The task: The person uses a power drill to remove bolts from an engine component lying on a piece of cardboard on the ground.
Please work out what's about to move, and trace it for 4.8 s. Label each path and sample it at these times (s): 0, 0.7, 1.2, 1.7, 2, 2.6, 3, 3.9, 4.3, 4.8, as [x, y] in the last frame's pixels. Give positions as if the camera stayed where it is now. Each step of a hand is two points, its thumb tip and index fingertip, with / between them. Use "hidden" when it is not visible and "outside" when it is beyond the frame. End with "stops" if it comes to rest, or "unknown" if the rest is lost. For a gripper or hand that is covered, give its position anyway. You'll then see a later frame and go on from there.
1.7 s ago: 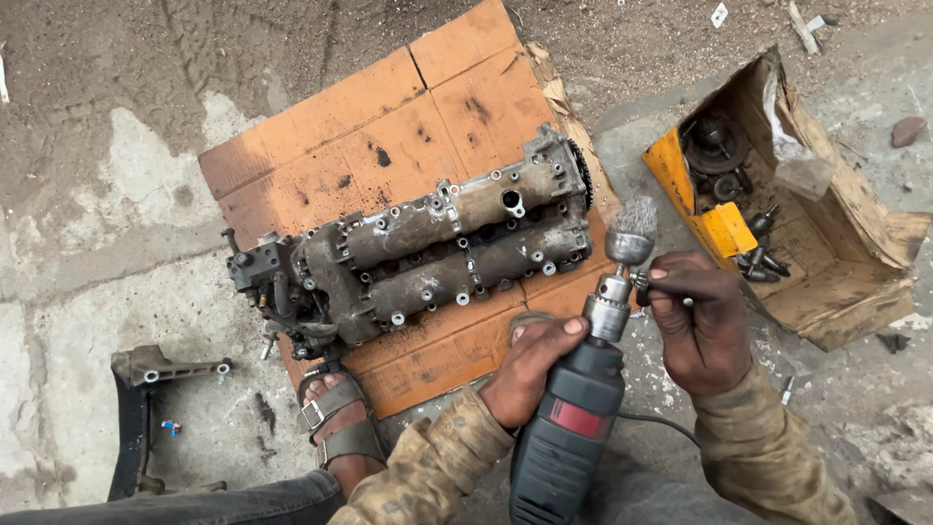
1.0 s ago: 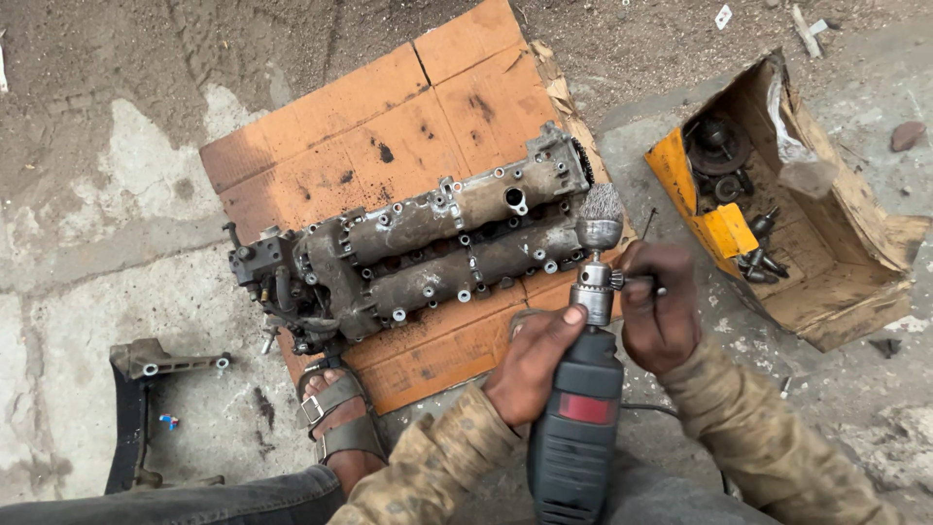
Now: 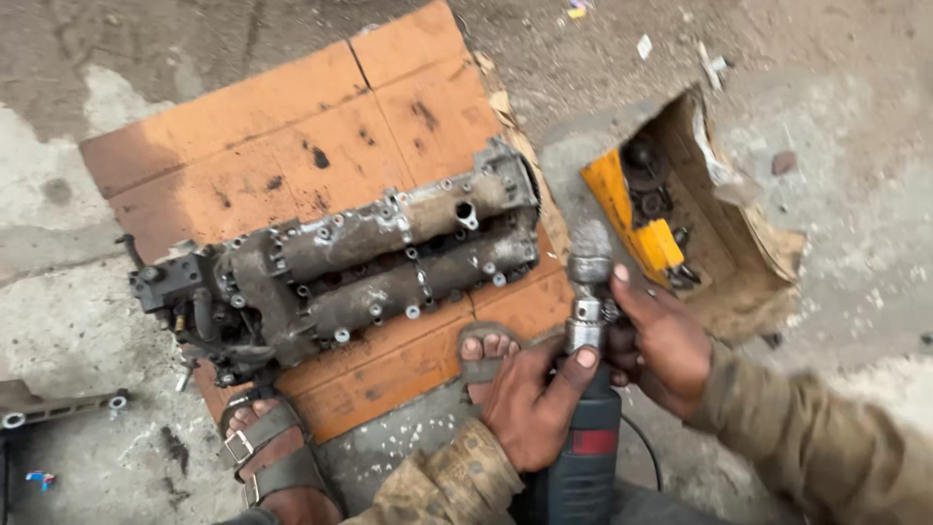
dark teal power drill: [588, 435] [567, 439] [584, 448] [595, 450] [595, 449] [586, 336] [521, 281] [548, 311] [546, 316] [554, 310]
wire cup brush attachment: [589, 257] [575, 249] [583, 256] [597, 255] [600, 257] [433, 221] [380, 225] [416, 258] [411, 275] [419, 257]
left hand: [584, 354]/[578, 331] [551, 341]/[579, 363] [575, 357]/[580, 339] [590, 378]/[590, 342] [589, 363]/[589, 340] [520, 272]/[554, 277] [439, 245]/[463, 254] [494, 265]/[509, 289] [479, 268]/[494, 288] [490, 263]/[498, 273]
right hand: [617, 274]/[606, 315] [612, 287]/[618, 270] [640, 267]/[612, 287] [638, 258]/[604, 272] [647, 259]/[609, 272] [643, 323]/[652, 312] [567, 352]/[572, 340] [595, 359]/[588, 350] [602, 351]/[586, 344] [616, 355]/[586, 348]

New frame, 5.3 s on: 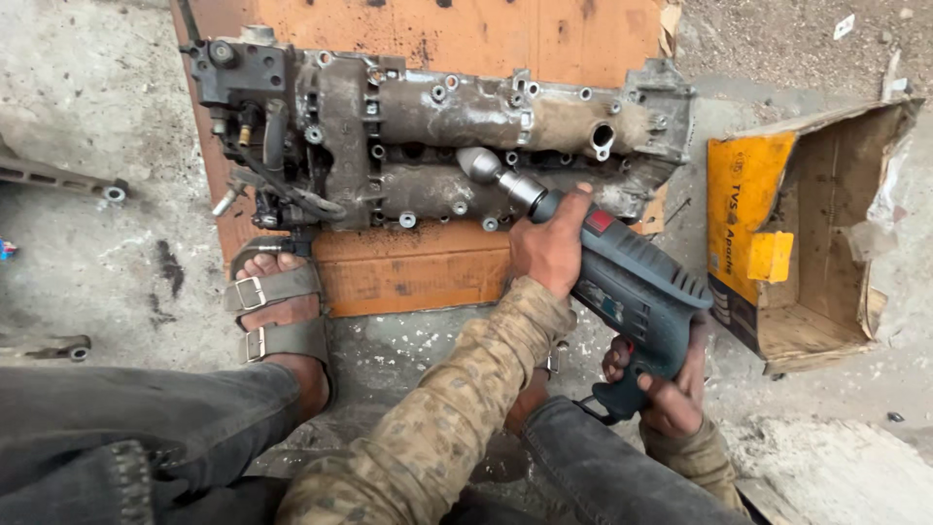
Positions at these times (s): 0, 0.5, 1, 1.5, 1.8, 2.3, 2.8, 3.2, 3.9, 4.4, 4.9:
dark teal power drill: [620, 274] [633, 278] [630, 261] [644, 265] [650, 250] [673, 150] [671, 162] [684, 165] [678, 186] [682, 172] [677, 266]
wire cup brush attachment: [480, 163] [485, 141] [503, 131] [513, 129] [513, 127] [490, 103] [492, 126] [507, 146] [509, 138] [530, 151] [530, 151]
left hand: [589, 206]/[579, 209] [610, 192]/[600, 219] [638, 202]/[613, 211] [635, 205]/[606, 205] [638, 186]/[630, 201] [615, 81]/[622, 114] [611, 97]/[604, 143] [598, 100]/[603, 132] [604, 114]/[611, 149] [620, 98]/[631, 131] [647, 199]/[646, 194]
right hand: [649, 373]/[681, 304] [650, 366]/[647, 300] [662, 293]/[667, 283] [670, 306]/[671, 286] [681, 290]/[684, 279] [704, 169]/[745, 163] [709, 187]/[744, 187] [718, 190]/[757, 178] [720, 219]/[749, 218] [736, 202]/[772, 202] [722, 339]/[713, 296]

